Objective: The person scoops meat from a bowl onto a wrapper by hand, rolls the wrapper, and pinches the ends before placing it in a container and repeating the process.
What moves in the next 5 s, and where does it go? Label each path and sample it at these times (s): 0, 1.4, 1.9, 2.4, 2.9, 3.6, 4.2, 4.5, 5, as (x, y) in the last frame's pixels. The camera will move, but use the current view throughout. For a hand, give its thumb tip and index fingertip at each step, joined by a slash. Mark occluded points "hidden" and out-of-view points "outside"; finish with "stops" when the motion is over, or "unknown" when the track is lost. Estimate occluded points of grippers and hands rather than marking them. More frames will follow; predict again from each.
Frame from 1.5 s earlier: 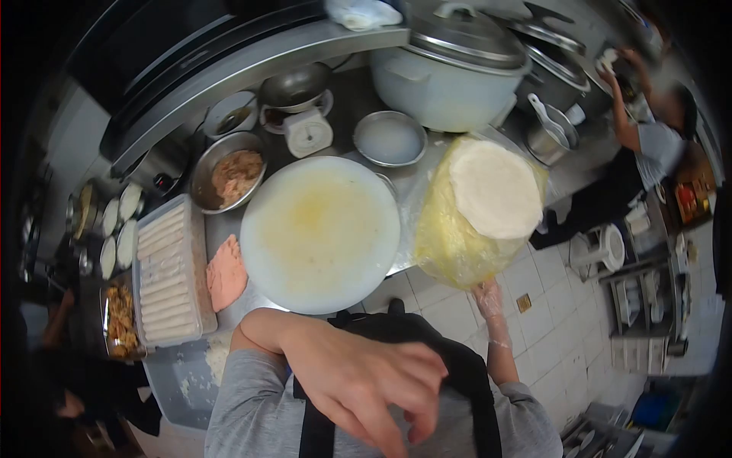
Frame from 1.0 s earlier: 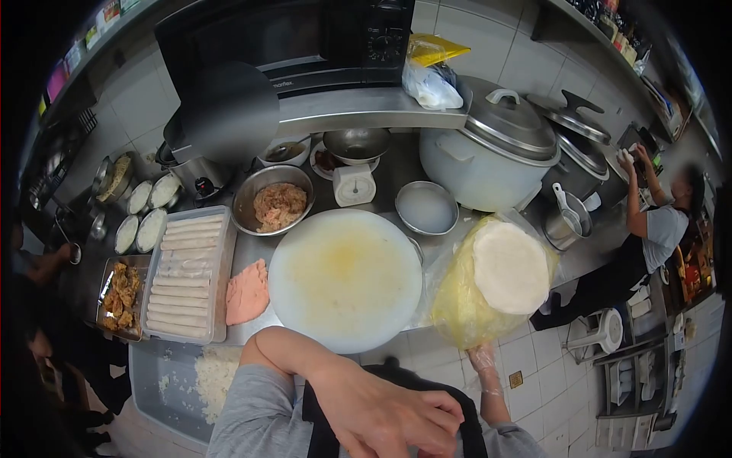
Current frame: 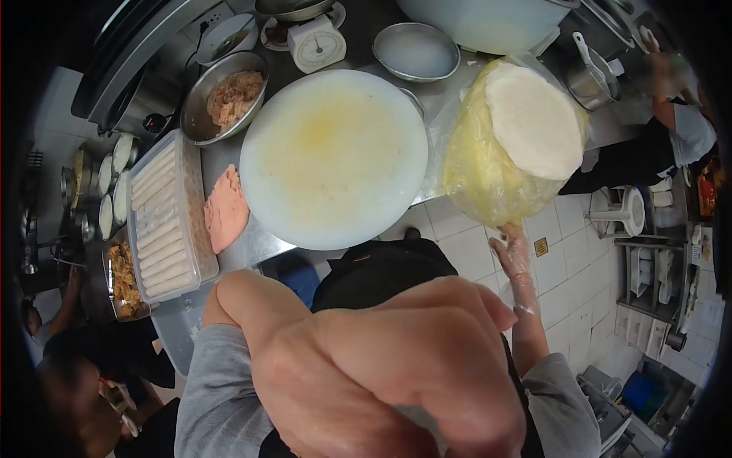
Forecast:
thin round white wrapper: (534, 120) (549, 115) (547, 133) (549, 141) (612, 104) (546, 129) (530, 134) (530, 126) (539, 128)
left hand: outside (503, 135)/(490, 115) (499, 138)/(486, 110) (497, 111)/(484, 69) (541, 104)/(532, 88) (506, 98)/(519, 106) (496, 136)/(496, 130) (485, 129)/(486, 128) (488, 141)/(486, 133)
right hand: (491, 244)/(499, 227) (513, 148)/(514, 144) (556, 119)/(549, 116) (537, 127)/(540, 112) (612, 85)/(608, 79) (543, 154)/(533, 126) (515, 127)/(509, 110) (528, 138)/(525, 130) (498, 147)/(503, 133)

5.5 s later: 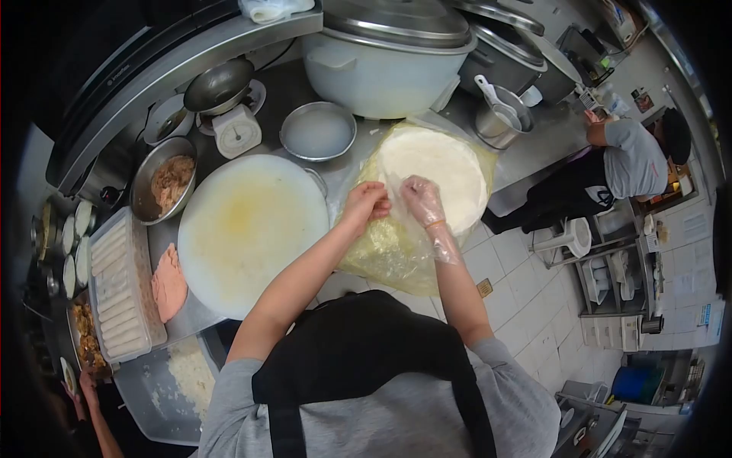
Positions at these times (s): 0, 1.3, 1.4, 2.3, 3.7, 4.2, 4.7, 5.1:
thin round white wrapper: (432, 175) (421, 187) (424, 187) (525, 142) (205, 239) (234, 254) (228, 229) (212, 214)
left hand: (387, 191)/(384, 187) (412, 194)/(411, 164) (415, 201)/(407, 168) (415, 205)/(405, 167) (169, 219)/(194, 200) (207, 285)/(189, 265) (186, 265)/(181, 246) (171, 257)/(168, 239)
right hand: (405, 187)/(404, 189) (433, 156)/(434, 157) (438, 153)/(440, 154) (561, 110)/(558, 107) (268, 170)/(250, 195) (262, 221)/(262, 209) (260, 173)/(257, 153) (253, 163)/(252, 143)

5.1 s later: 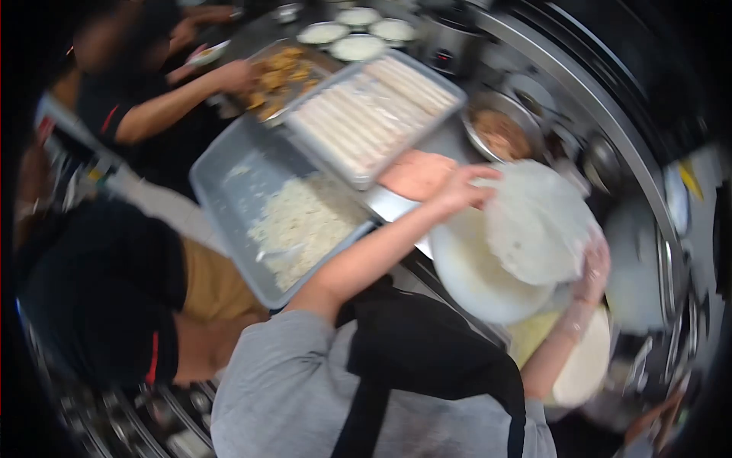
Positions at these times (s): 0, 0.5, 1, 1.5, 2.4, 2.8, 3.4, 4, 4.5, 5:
thin round white wrapper: (540, 223) (498, 244) (497, 246) (500, 245) (498, 244) (498, 242) (499, 249) (495, 240) stops
left hand: (494, 195)/(500, 180) (467, 212)/(472, 210) (468, 216)/(472, 213) (466, 217)/(470, 215) (466, 213)/(469, 213) (465, 214)/(468, 214) (488, 226)/(495, 220) (464, 205)/(472, 195) (470, 131)/(458, 121) (480, 136)/(465, 116)
right hand: (586, 245)/(592, 230) (539, 273)/(548, 268) (534, 275)/(542, 264) (630, 313)/(647, 311) (632, 316)/(640, 314) (649, 346)/(653, 345) (543, 272)/(547, 266) (561, 275)/(559, 270) (533, 162)/(537, 154) (503, 144)/(505, 141)

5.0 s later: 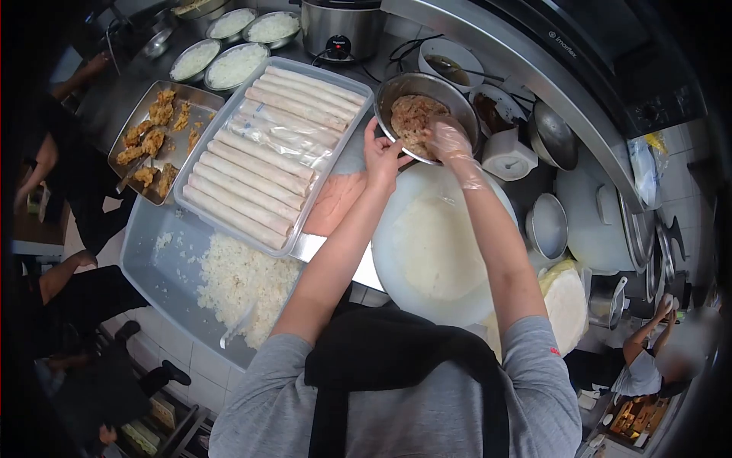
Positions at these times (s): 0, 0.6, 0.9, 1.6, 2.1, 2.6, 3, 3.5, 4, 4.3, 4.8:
portion of minced meat: (432, 135) (438, 137) (454, 132) (484, 120) (541, 131) stops
left hand: (402, 141)/(379, 119) (402, 142)/(378, 118) (401, 142)/(376, 117) (399, 142)/(374, 123) (405, 222)/(395, 194) (404, 240)/(397, 215) (390, 253)/(382, 229) (371, 260)/(362, 235) (373, 257)/(364, 233) (367, 260)/(358, 236) (394, 237)/(390, 212)
right hand: (430, 135)/(431, 129) (439, 139)/(440, 132) (446, 122)/(447, 115) (481, 112)/(477, 103) (535, 114)/(537, 106) (554, 110)/(551, 98) (552, 124)/(552, 112) (540, 131)/(543, 123) (565, 128)/(562, 121) (566, 130)/(562, 123) (474, 135)/(473, 133)

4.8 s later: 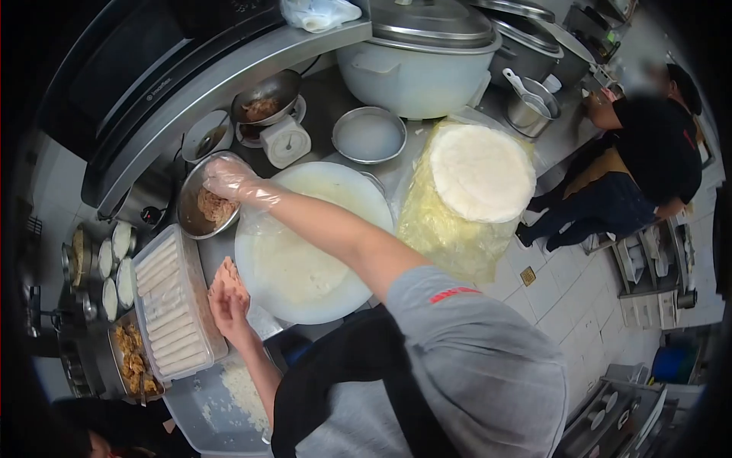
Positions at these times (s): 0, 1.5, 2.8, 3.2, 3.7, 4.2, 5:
small steel weighing bowl: (267, 98) (308, 184) (266, 96) stops
portion of minced meat: (261, 109) (311, 186) (304, 250) (301, 254) (295, 254) stops
left hand: (232, 294)/(220, 283) (292, 212)/(277, 198) (290, 286)/(284, 277) (321, 302)/(315, 285) (322, 303)/(315, 285) (324, 301)/(317, 285) (330, 294)/(324, 281)
right hand: (208, 187)/(213, 182) (305, 198)/(301, 184) (284, 224)/(284, 220) (300, 263)/(285, 248) (297, 260)/(278, 244) (291, 268)/(273, 253) (302, 261)/(286, 251)

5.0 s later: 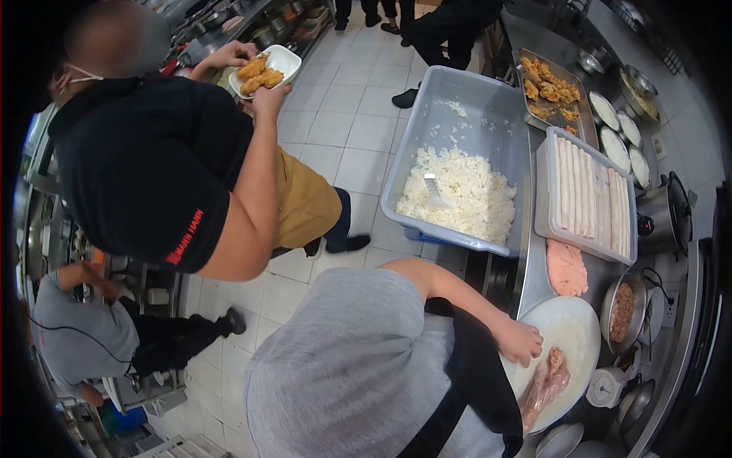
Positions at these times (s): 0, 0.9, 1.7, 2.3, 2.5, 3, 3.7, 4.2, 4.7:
portion of minced meat: (556, 360) (558, 354) (559, 347) (560, 348) (558, 346) (558, 340) (561, 340) (556, 350) (557, 345)
left hand: (510, 363)/(521, 366) (511, 361)/(527, 367) (513, 355)/(530, 357) (512, 354)/(530, 357) (513, 354)/(531, 358) (514, 355)/(531, 357) (513, 355)/(529, 358) (513, 353)/(530, 356) (545, 339)/(587, 324)
right hand: (548, 366)/(562, 358) (557, 359)/(572, 356) (543, 364)/(566, 351) (555, 347)/(565, 347) (555, 345)/(563, 345) (553, 338)/(567, 332) (561, 344)/(572, 341) (557, 325)/(569, 326) (552, 349)/(562, 351)

